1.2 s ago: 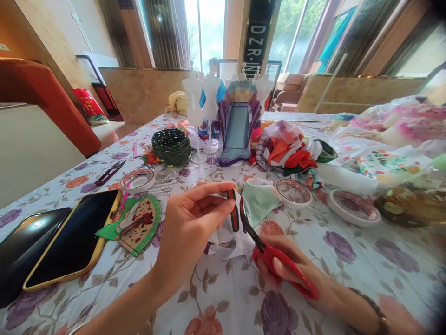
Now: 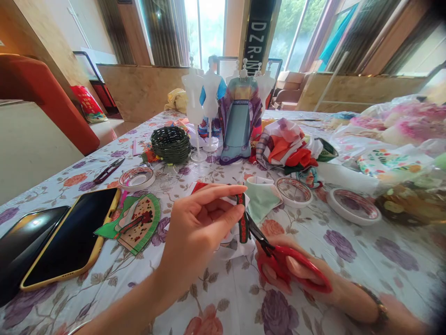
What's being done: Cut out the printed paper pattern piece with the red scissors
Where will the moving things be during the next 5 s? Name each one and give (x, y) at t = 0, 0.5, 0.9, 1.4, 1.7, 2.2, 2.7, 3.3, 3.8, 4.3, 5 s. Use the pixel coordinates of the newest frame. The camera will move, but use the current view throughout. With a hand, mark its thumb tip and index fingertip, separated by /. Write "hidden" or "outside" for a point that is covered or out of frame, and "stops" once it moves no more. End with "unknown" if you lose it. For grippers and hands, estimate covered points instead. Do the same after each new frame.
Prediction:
left hand: (247, 207)/(254, 193) (247, 212)/(254, 193) (248, 214)/(257, 195) (250, 215)/(259, 195) (250, 213)/(259, 195) (249, 213)/(258, 195) (247, 212)/(255, 192) (251, 217)/(260, 197) (248, 214)/(256, 191) (252, 219)/(260, 197) (253, 219)/(261, 196)

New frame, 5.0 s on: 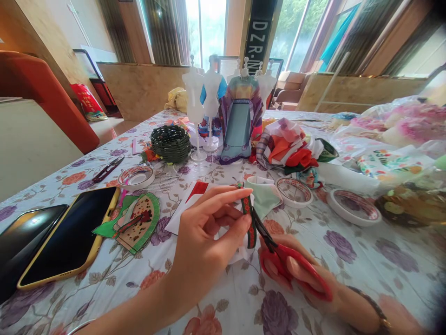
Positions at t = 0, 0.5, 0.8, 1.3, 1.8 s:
right hand: (270, 260)/(256, 265) (277, 262)/(255, 255) (277, 261)/(254, 252) (276, 261)/(251, 248) (280, 259)/(266, 273)

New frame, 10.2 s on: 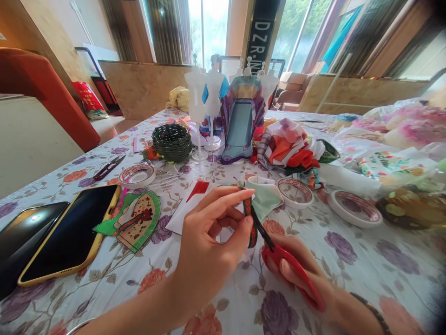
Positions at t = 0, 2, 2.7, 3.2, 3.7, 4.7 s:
red and green striped paper pattern piece: (250, 215) (257, 225) (252, 217) (244, 221) (242, 218) (249, 218)
left hand: (250, 221)/(264, 197) (256, 222)/(269, 191) (254, 223)/(264, 193) (245, 209)/(251, 194) (242, 206)/(249, 190) (246, 215)/(261, 198)
right hand: (272, 258)/(285, 283) (294, 259)/(265, 287) (300, 255)/(271, 272) (291, 259)/(262, 278) (274, 268)/(247, 266) (281, 263)/(264, 293)

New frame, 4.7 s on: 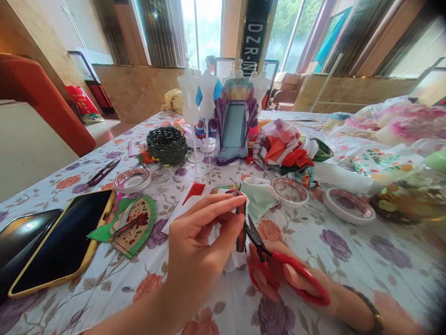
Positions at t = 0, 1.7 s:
right hand: (275, 264)/(260, 294) (272, 271)/(262, 274)

